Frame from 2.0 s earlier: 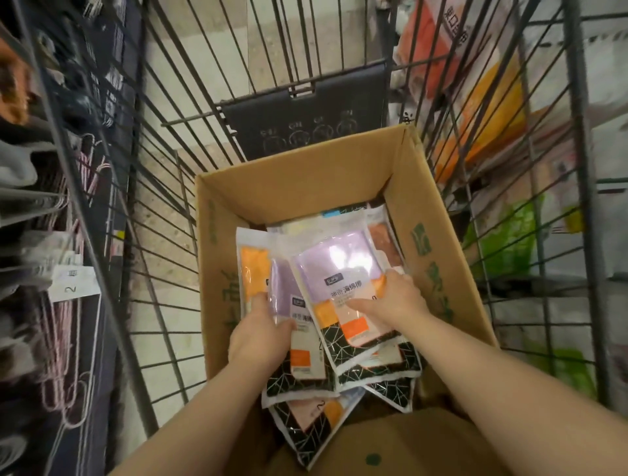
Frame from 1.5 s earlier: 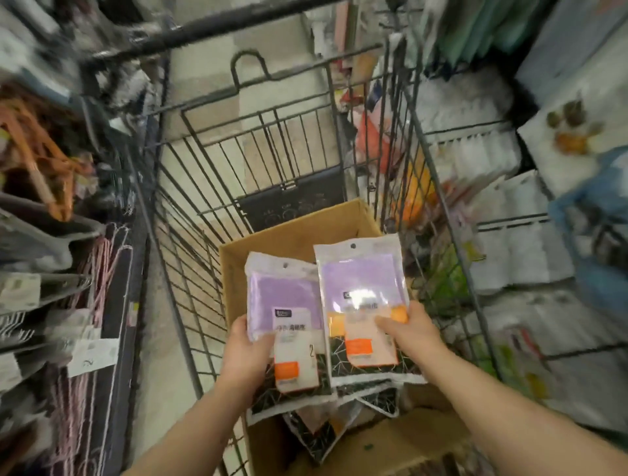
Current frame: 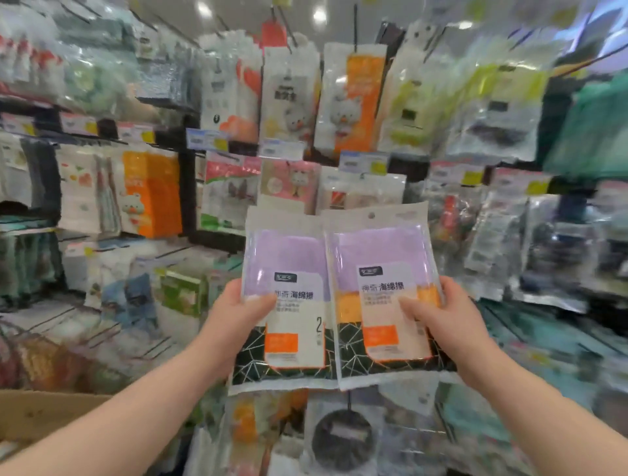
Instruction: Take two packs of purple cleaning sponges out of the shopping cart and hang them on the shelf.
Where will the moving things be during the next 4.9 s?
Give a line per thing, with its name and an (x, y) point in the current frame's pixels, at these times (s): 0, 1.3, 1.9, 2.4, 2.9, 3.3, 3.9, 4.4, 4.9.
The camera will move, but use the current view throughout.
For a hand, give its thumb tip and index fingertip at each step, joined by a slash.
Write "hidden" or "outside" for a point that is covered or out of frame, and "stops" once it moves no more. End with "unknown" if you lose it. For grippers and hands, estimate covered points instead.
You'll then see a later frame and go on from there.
purple and orange sponge pack: (385, 294) outside outside outside outside (619, 108) (575, 129) hidden hidden
purple and white sponge pack: (285, 299) (523, 169) (512, 154) (511, 149) (509, 147) (521, 136) (535, 136) (608, 126) (618, 113)
left hand: (275, 299)/(272, 283) (511, 168)/(510, 147) (502, 149)/(504, 133) (502, 145)/(504, 129) (500, 141)/(501, 125) (506, 134)/(505, 116) (528, 128)/(524, 114) (598, 119)/(567, 85) (608, 101)/(570, 73)
right hand: (401, 300)/(414, 280) outside outside outside outside outside (606, 122)/(624, 100) outside outside

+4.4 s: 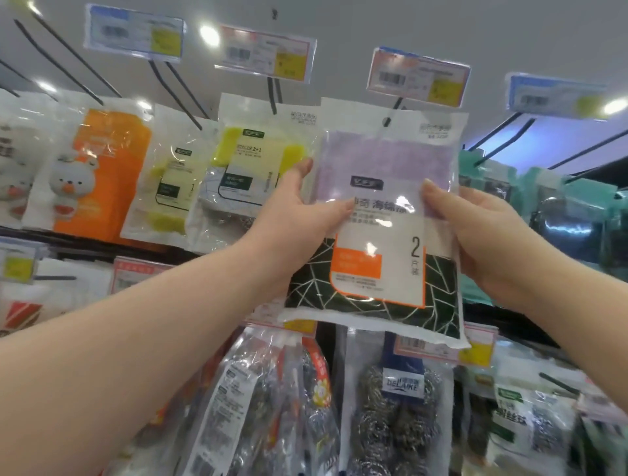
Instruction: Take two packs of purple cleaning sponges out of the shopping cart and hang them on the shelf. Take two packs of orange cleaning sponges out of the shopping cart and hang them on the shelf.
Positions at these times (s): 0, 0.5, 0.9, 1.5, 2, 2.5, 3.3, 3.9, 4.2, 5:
purple and white sponge pack: (381, 221) (396, 203) (402, 195) (380, 216) (373, 222) (375, 211) stops
left hand: (355, 207)/(322, 157) (371, 183)/(332, 145) (375, 179)/(343, 144) (353, 220)/(343, 178) (352, 233)/(335, 190) (348, 241)/(335, 201) unknown
right hand: (418, 184)/(408, 197) (431, 162)/(428, 180) (435, 157)/(430, 176) (397, 228)/(402, 219) (389, 230)/(403, 221) (403, 218)/(424, 151) unknown

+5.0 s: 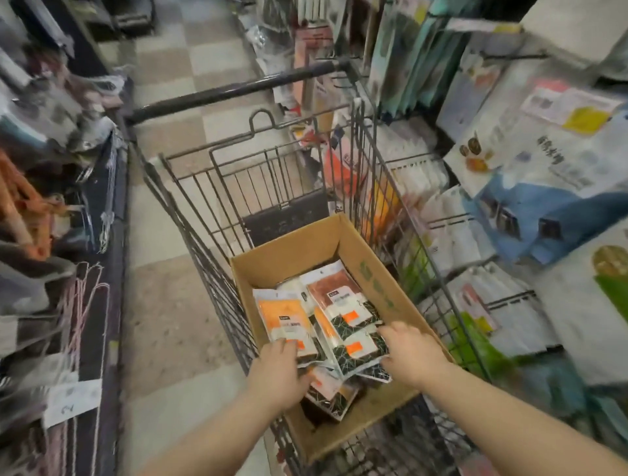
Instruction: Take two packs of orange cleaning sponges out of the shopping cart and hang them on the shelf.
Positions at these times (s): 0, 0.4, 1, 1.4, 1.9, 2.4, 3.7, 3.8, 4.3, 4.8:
brown and white sponge pack: (339, 297) (339, 297) (339, 297) (339, 317) (344, 314) (363, 257) hidden hidden hidden hidden
light orange sponge pack: (287, 324) (287, 324) (287, 324) (296, 331) (301, 341) (295, 286) hidden hidden hidden hidden
left hand: (317, 370)/(300, 340) (309, 338)/(286, 315) (304, 342)/(289, 327) (294, 321)/(272, 315) (298, 333)/(276, 320) (293, 283)/(273, 262) unknown
right hand: (382, 355)/(376, 326) (360, 326)/(360, 308) (346, 327)/(350, 316) (345, 335)/(360, 298) (356, 324)/(362, 310) (381, 274)/(392, 258) unknown

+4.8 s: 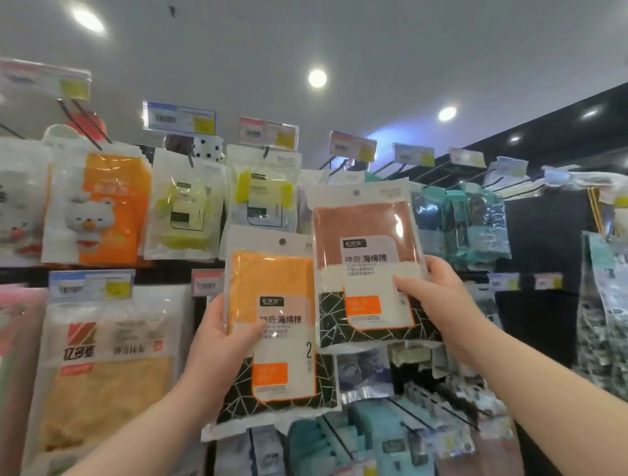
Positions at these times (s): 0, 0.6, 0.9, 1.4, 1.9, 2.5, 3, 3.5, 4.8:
brown and white sponge pack: (371, 265) (362, 221) (359, 215) (360, 204) (363, 205) (340, 212) (335, 222) hidden hidden
light orange sponge pack: (275, 334) (310, 304) (319, 303) (324, 293) (320, 293) (283, 304) (296, 280) (355, 226) (345, 218)
left hand: (266, 324)/(252, 297) (298, 299)/(284, 277) (305, 298)/(294, 278) (310, 291)/(301, 271) (305, 291)/(295, 270) (267, 302)/(257, 278) (278, 278)/(267, 255) (344, 218)/(321, 200) (330, 211)/(312, 194)
right hand: (391, 277)/(402, 257) (377, 227)/(378, 224) (373, 220)/(373, 217) (373, 211)/(372, 209) (373, 211)/(372, 213) (352, 221)/(353, 217) (348, 224)/(362, 215) (365, 207)/(363, 210) (354, 200)/(354, 206)

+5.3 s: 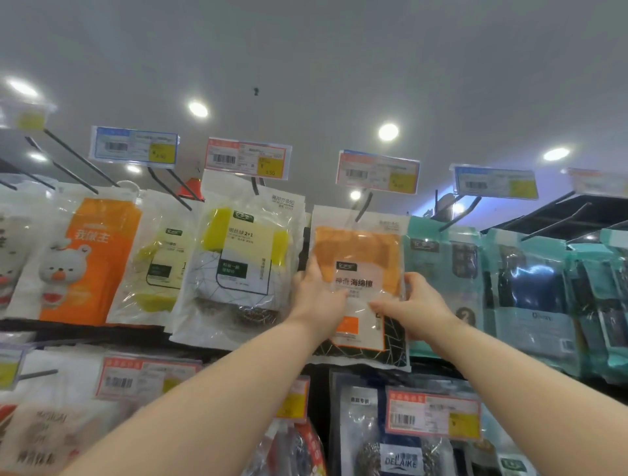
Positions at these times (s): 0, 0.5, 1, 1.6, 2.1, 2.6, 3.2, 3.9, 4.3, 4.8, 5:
left hand: (346, 288)/(323, 251) (361, 298)/(324, 257) (215, 374)/(193, 332) unknown
right hand: (367, 303)/(388, 279) (373, 303)/(403, 267) (251, 371)/(251, 319) unknown

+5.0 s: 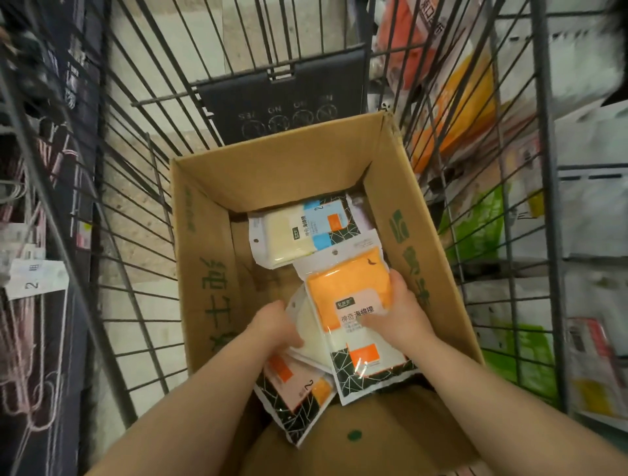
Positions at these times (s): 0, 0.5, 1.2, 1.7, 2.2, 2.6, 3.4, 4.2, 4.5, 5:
bright orange sponge pack: (355, 316) (361, 309) (378, 314) outside hidden hidden hidden hidden hidden hidden
cream and brown sponge pack: (311, 332) (311, 328) (289, 322) (257, 353) hidden hidden hidden hidden hidden hidden
left hand: (304, 341)/(285, 313) (302, 311)/(301, 307) (273, 316)/(272, 308) (177, 238)/(232, 226) unknown
right hand: (357, 315)/(383, 269) (366, 310)/(392, 282) (393, 316)/(422, 284) outside unknown

